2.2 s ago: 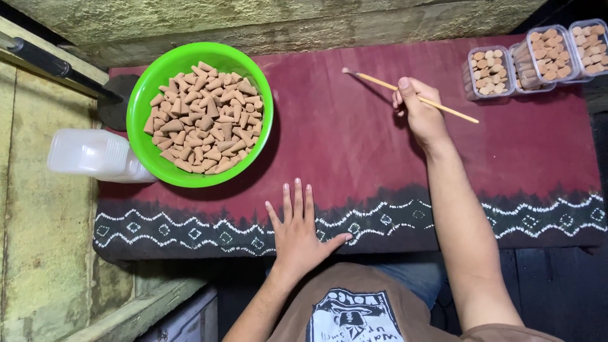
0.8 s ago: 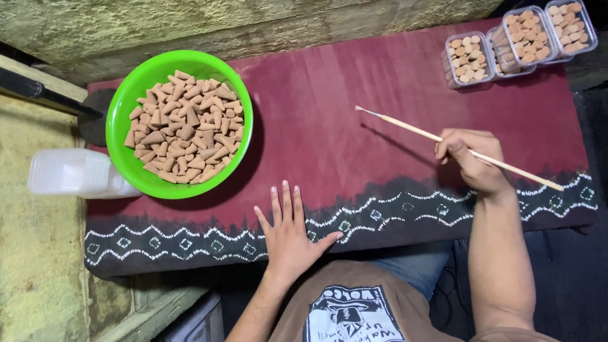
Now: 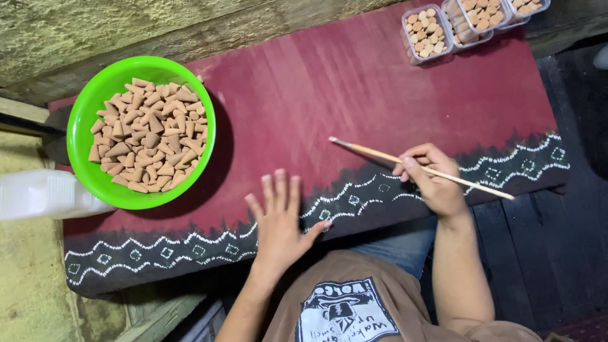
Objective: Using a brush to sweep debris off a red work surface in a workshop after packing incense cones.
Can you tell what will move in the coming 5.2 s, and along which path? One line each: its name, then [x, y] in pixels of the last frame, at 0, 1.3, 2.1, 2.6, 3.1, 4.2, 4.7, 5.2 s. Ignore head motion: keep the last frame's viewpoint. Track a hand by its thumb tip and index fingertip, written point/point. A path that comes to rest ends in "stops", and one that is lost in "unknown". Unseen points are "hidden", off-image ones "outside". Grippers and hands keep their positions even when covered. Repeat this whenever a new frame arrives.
thin wooden-handled paintbrush: [422, 168] [458, 176] [450, 146] [464, 132] [475, 139] [407, 97] [428, 89] [434, 100]
left hand: [329, 227]/[297, 177] [346, 220]/[344, 188] [388, 221]/[391, 188] [396, 223]/[409, 200] [394, 223]/[407, 201] [315, 204]/[291, 165] stops
right hand: [407, 156]/[402, 153] [446, 160]/[440, 167] [438, 131]/[430, 136] [454, 117]/[445, 119] [466, 120]/[455, 125] [400, 102]/[397, 86] [413, 77]/[418, 81] [418, 79]/[431, 99]

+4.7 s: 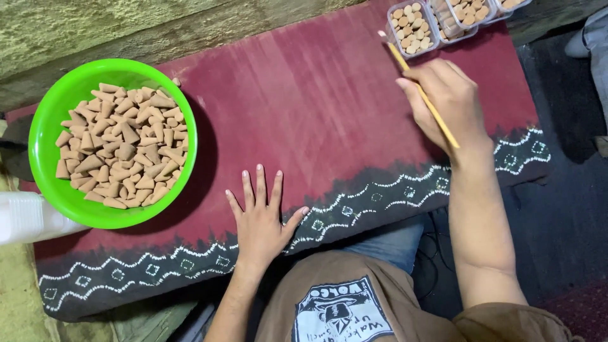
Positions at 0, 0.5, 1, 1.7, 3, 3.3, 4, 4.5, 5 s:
thin wooden-handled paintbrush: [419, 90] [424, 101] [447, 66] [433, 58] [394, 78] [424, 20] [347, 105] [334, 73] [356, 60]
left hand: [306, 210]/[279, 170] [306, 209]/[279, 169] [306, 208]/[278, 169] [305, 208]/[278, 168] [308, 212]/[277, 170] [315, 222]/[276, 169] [315, 225]/[275, 169] [313, 230]/[275, 171] [313, 230]/[275, 172]
right hand: [404, 78]/[409, 81] [408, 79]/[421, 100] [417, 38]/[431, 67] [399, 43]/[406, 65] [368, 107]/[373, 115] [378, 28]/[379, 40] [331, 123]/[335, 123] [311, 94]/[314, 90] [324, 66]/[331, 65]

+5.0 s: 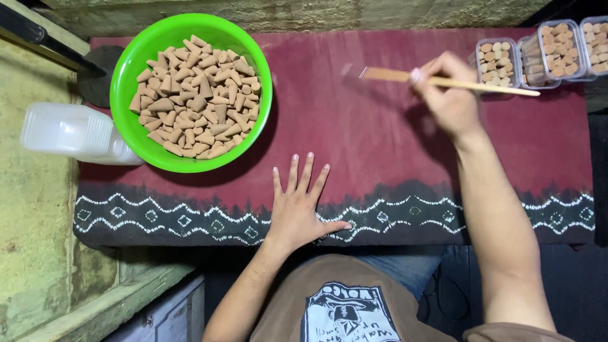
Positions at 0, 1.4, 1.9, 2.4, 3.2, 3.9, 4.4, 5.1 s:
thin wooden-handled paintbrush: [443, 82] [387, 79] [371, 69] [373, 76] [492, 65] [477, 93] [484, 153] [472, 262]
left hand: [348, 230]/[328, 165] [349, 227]/[327, 164] [349, 227]/[326, 164] [349, 226]/[327, 164] [351, 226]/[329, 165] [350, 231]/[329, 167] [350, 234]/[329, 173] [318, 247]/[297, 210]
right hand: [409, 79]/[415, 79] [364, 68]/[372, 77] [359, 55]/[366, 67] [358, 65]/[366, 75] [470, 49]/[476, 62] [451, 84]/[457, 91] [461, 138]/[465, 146] [439, 226]/[438, 253]

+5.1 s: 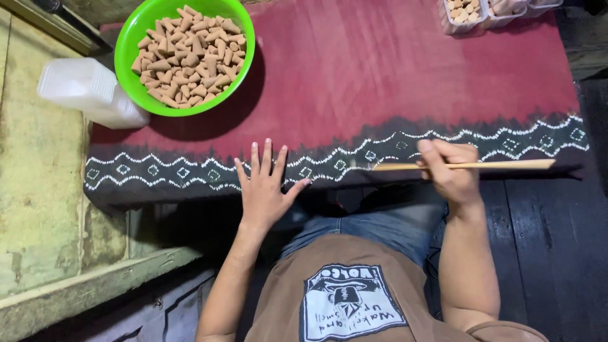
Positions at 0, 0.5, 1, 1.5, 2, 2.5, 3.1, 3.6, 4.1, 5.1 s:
thin wooden-handled paintbrush: [453, 165] [421, 153] [369, 127] [353, 123] [342, 120] [331, 108] [322, 120] [323, 103] [315, 114] [316, 92]
left hand: [309, 182]/[286, 146] [293, 179]/[272, 154] [265, 171]/[255, 160] [227, 156]/[220, 152] [211, 153]/[198, 144] stops
right hand: [418, 137]/[421, 165] [401, 129]/[403, 153] [348, 111]/[345, 131] [331, 110]/[334, 136] [315, 104]/[320, 132] [307, 99]/[316, 124] [295, 115]/[304, 135] [303, 96]/[306, 117] [291, 115]/[298, 131] [290, 91]/[293, 109]

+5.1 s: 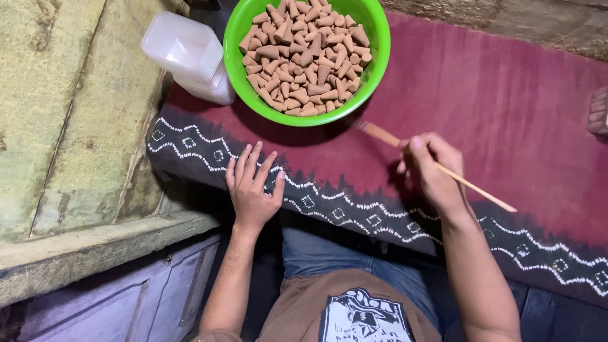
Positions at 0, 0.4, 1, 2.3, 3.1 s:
thin wooden-handled paintbrush: [434, 164] [450, 149] [450, 162] [508, 182] [485, 179]
left hand: [283, 172]/[276, 155] [283, 172]/[277, 156] [283, 172]/[277, 156] [297, 171]/[293, 156] [354, 190]/[355, 152]
right hand: [403, 149]/[396, 168] [431, 129]/[419, 142] [420, 147]/[424, 166] [499, 177]/[494, 169] [493, 200]/[491, 176]

